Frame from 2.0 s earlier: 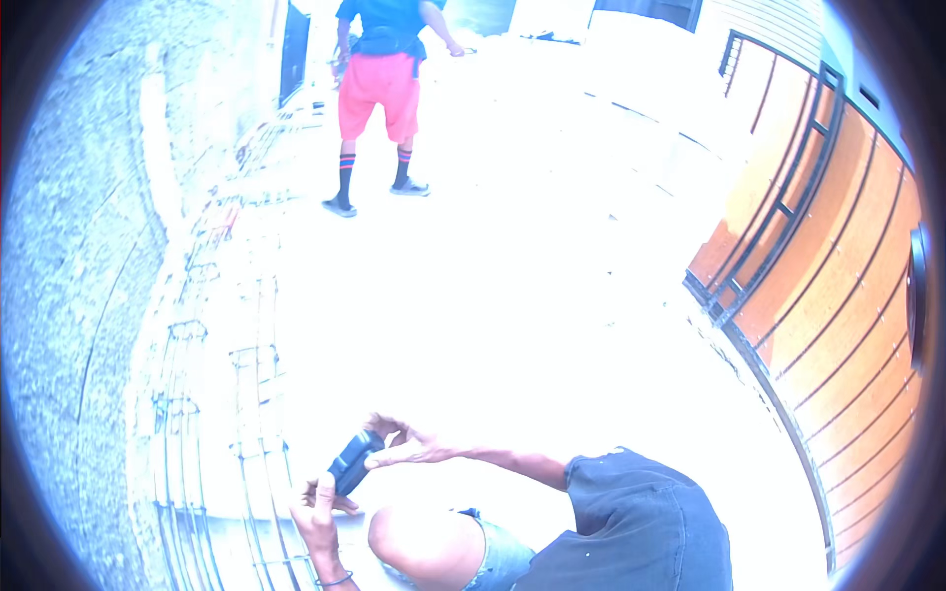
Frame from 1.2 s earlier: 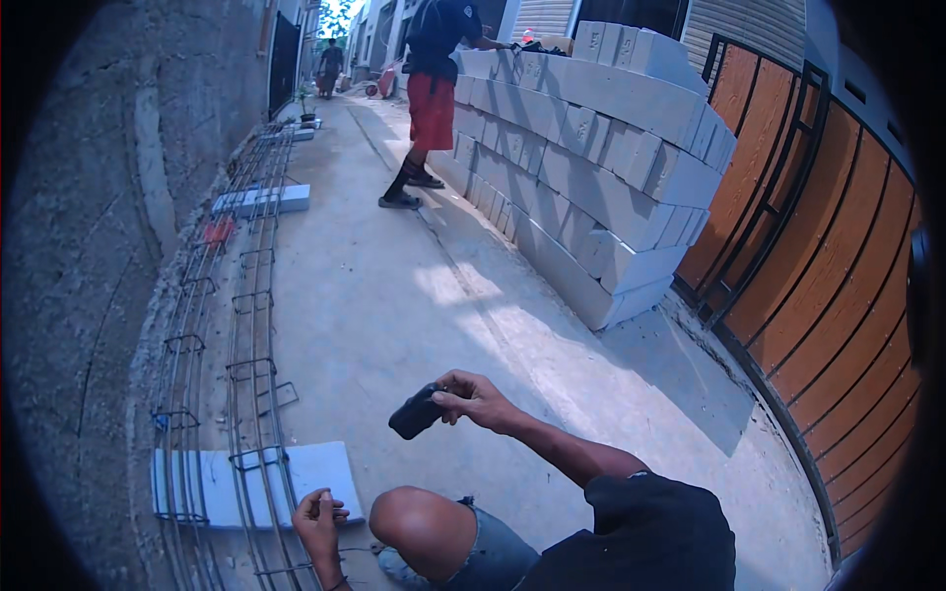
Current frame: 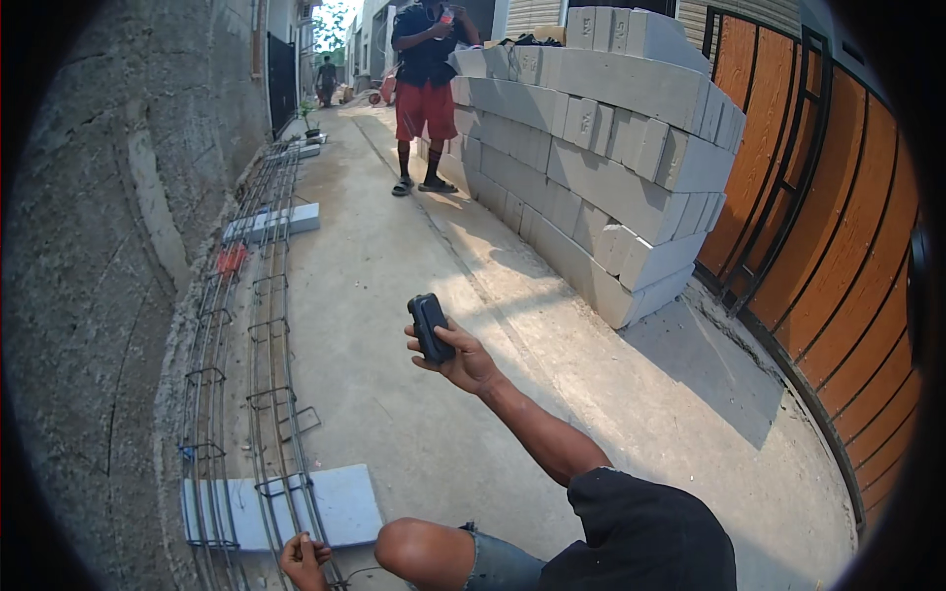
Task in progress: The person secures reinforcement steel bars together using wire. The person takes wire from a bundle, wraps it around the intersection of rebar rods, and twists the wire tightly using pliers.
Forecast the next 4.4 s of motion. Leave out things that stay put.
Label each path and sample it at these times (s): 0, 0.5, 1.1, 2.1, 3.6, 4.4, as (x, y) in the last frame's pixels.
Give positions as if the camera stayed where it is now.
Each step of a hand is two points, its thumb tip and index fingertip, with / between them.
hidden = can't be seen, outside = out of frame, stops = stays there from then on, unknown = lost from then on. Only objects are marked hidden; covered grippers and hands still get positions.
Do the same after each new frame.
small black case: (430, 328) (492, 127) hidden (396, 311) hidden hidden
steel pincer pliers: hidden hidden hidden (445, 543) (448, 542) (395, 536)
left hand: (302, 534)/(308, 536) (281, 538)/(282, 535) (285, 535)/(282, 523) (368, 576)/(374, 572) (360, 571)/(363, 572) (357, 577)/(354, 576)
right hand: (440, 328)/(425, 314) (538, 134)/(501, 151) (519, 172)/(505, 196) (473, 537)/(453, 526) (486, 529)/(471, 524) (422, 543)/(428, 542)

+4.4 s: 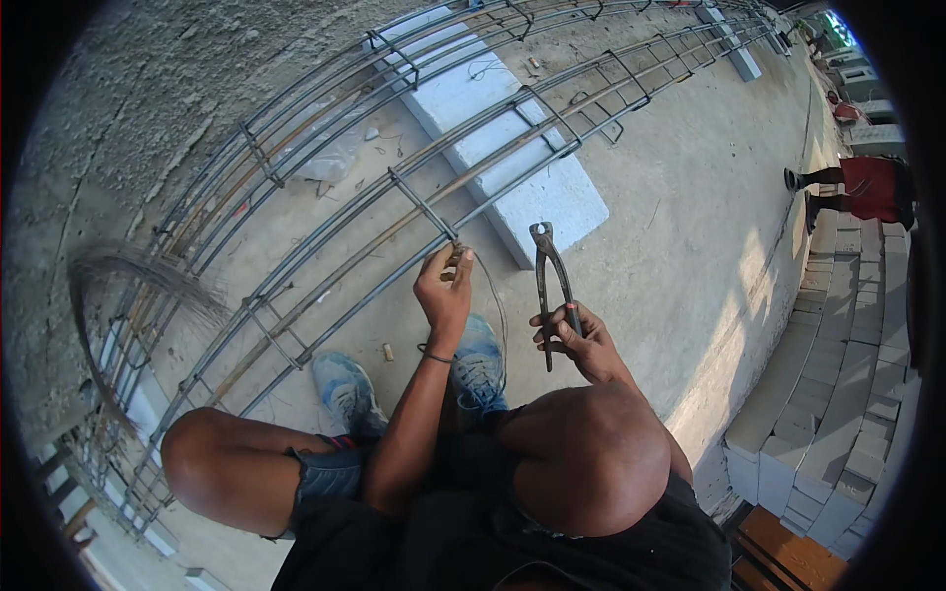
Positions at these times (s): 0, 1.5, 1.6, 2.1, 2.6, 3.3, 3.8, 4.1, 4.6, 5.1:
steel pincer pliers: (553, 287) (499, 302) (501, 302) (515, 279) (499, 296) (504, 291) (523, 285) (508, 293) (516, 293) (504, 298)
piece of thin tie wire: (480, 266) (461, 249) stops
left hand: (465, 251)/(461, 244) (477, 241)/(490, 246) (481, 237)/(486, 254) (493, 231)/(492, 251) (498, 247)/(500, 260) (501, 255)/(502, 270) (495, 236)/(494, 255) (499, 240)/(504, 252) (501, 235)/(502, 254) (496, 242)/(500, 259)
right hand: (559, 324)/(557, 327) (513, 314)/(512, 324) (519, 309)/(509, 319) (544, 304)/(553, 280) (507, 334)/(523, 341) (505, 327)/(516, 333) (528, 315)/(542, 293) (512, 319)/(531, 295) (516, 327)/(535, 290) (499, 336)/(517, 344)

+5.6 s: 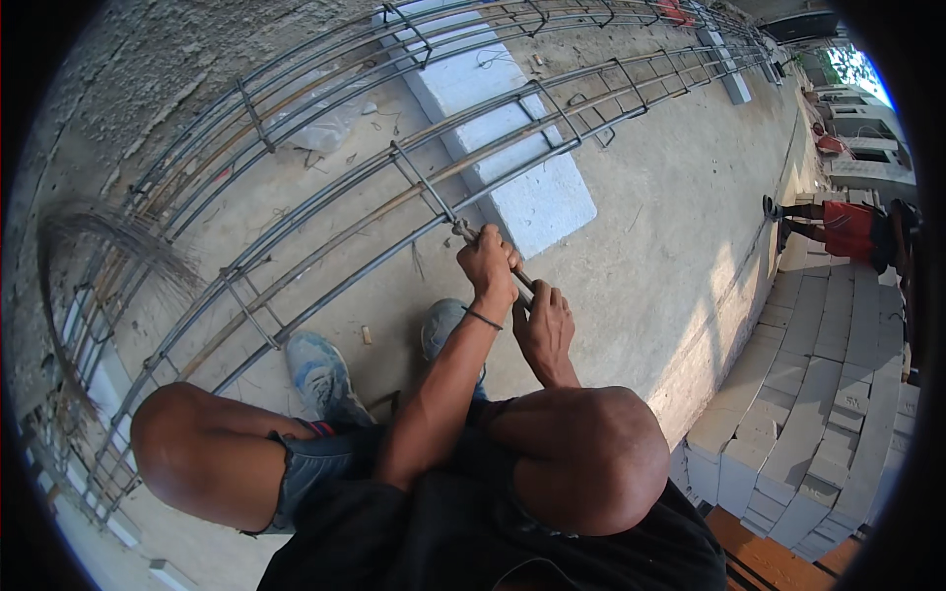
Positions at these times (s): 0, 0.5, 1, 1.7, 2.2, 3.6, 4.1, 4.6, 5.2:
steel pincer pliers: (511, 275) (474, 296) (481, 271) (501, 278) (478, 295) (474, 283) (477, 290) (486, 292) (468, 287)
left hand: (496, 225)/(497, 244) (485, 240)/(485, 254) (475, 233)/(479, 250) (486, 225)/(496, 245) (492, 242)/(489, 258) (482, 252)/(457, 266) (449, 244)/(455, 258) (479, 241)/(486, 244) (460, 242)/(440, 262)
right hand: (521, 305)/(534, 284) (483, 330)/(506, 337) (501, 288)/(509, 287) (506, 307)/(524, 283) (487, 327)/(490, 331) (457, 338)/(482, 278) (472, 306)/(468, 296) (519, 281)/(472, 307) (479, 322)/(463, 309)

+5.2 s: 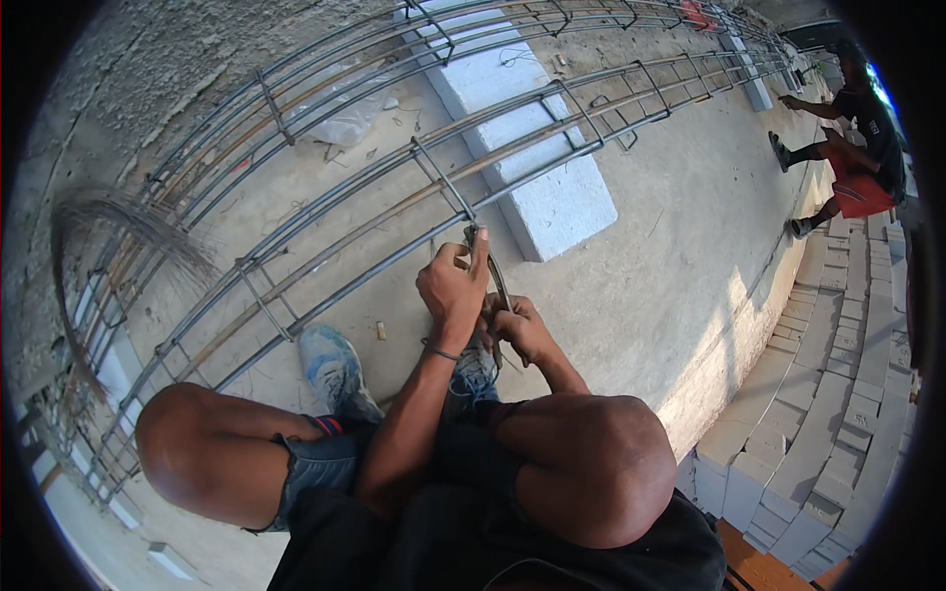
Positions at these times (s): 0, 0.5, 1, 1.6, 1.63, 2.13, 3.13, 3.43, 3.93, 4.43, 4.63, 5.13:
steel pincer pliers: (491, 285) (516, 308) (545, 282) (562, 281) stops
piece of thin tie wire: (473, 232) (511, 269) (530, 262) (533, 224) (528, 228) (472, 220) (473, 228) (473, 235) (464, 242) (472, 239) (465, 241) (462, 236)
left hand: (484, 239)/(462, 259) (519, 269)/(520, 274) (518, 258)/(516, 267) (444, 217)/(438, 204) (427, 206)/(420, 193) (435, 205)/(429, 209) (468, 227)/(464, 225) (465, 237)/(461, 222) (459, 230)/(444, 196) (461, 257)/(461, 198) (458, 256)/(463, 197) (466, 238)/(457, 250)
right hand: (499, 321)/(484, 307) (518, 323)/(505, 306) (563, 295)/(571, 281) (560, 252)/(557, 249) (556, 253)/(554, 252) (497, 228)/(495, 235) (494, 225)/(486, 226) (492, 242)/(489, 253) (460, 266)/(458, 251) (485, 238)/(482, 241) (473, 234)/(465, 244) (476, 227)/(467, 232)

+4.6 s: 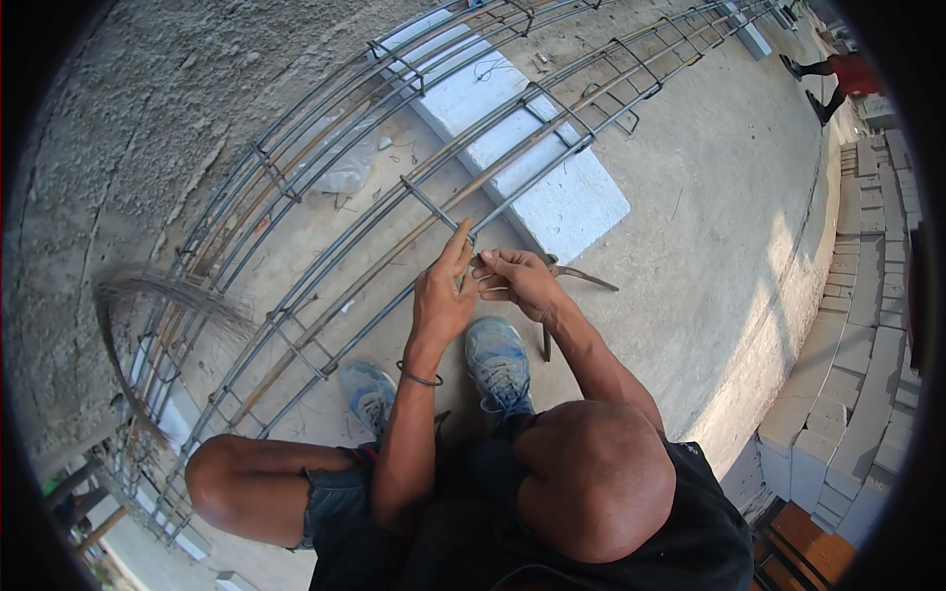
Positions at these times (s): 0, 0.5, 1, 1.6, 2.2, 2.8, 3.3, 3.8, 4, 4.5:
steel pincer pliers: (566, 284) (566, 284) (566, 284) (566, 284) (566, 284) (555, 288) (545, 322) (525, 312) (520, 314) (534, 308)
left hand: (469, 279)/(463, 222) (473, 260)/(468, 273) (465, 259)/(459, 265) (462, 271)/(457, 274) (516, 256)/(521, 239) (451, 251)/(483, 262) (462, 253)/(487, 258) (465, 250)/(481, 270) (463, 252)/(479, 276) (469, 251)/(491, 281)
right hand: (484, 254)/(480, 264) (484, 247)/(478, 253) (479, 251)/(473, 260) (488, 240)/(485, 246) (480, 268)/(484, 262) (560, 300)/(584, 277) (540, 320)/(555, 319) (529, 328)/(538, 320) (527, 323)/(532, 316) (534, 319)/(539, 315)

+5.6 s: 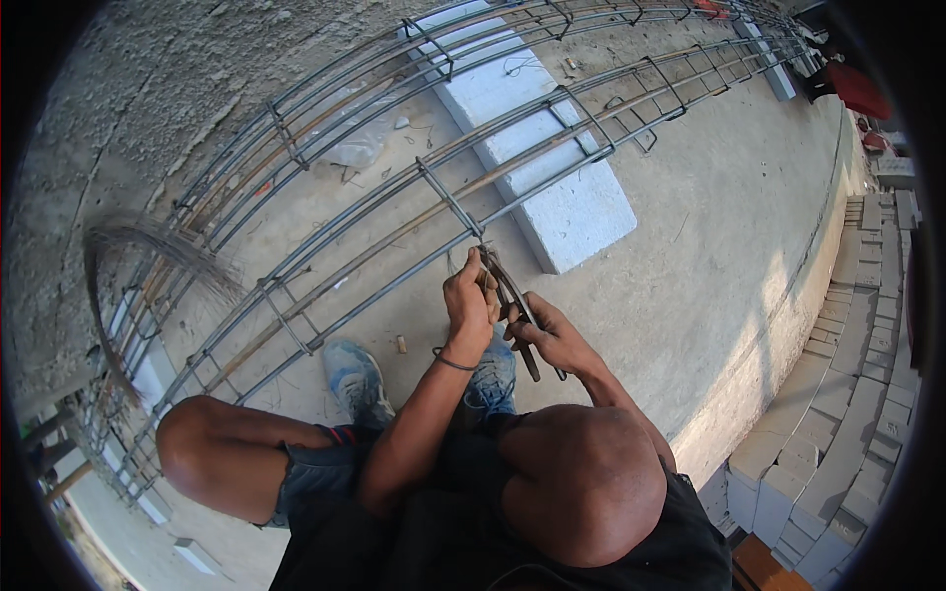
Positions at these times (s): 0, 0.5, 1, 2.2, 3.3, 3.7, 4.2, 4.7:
steel pincer pliers: (513, 306) (509, 288) (525, 309) (545, 300) (530, 310) (545, 278) (537, 305) (548, 279)
piece of thin tie wire: (482, 250) (483, 249) (483, 245) (487, 242) (487, 243) (500, 240) (489, 242) (496, 239)
left hand: (467, 246)/(488, 283) (473, 253)/(491, 275) (518, 251)/(520, 271) (540, 250)/(535, 270) (530, 257)/(509, 285) (539, 246)/(541, 253) (538, 247)/(527, 277) (540, 240)/(543, 260)
right hand: (520, 329)/(512, 320) (521, 309)/(532, 302) (542, 345)/(557, 297) (557, 350)/(556, 345) (532, 344)/(526, 336) (564, 308)/(570, 286) (536, 351)/(541, 358) (572, 310)/(580, 311)

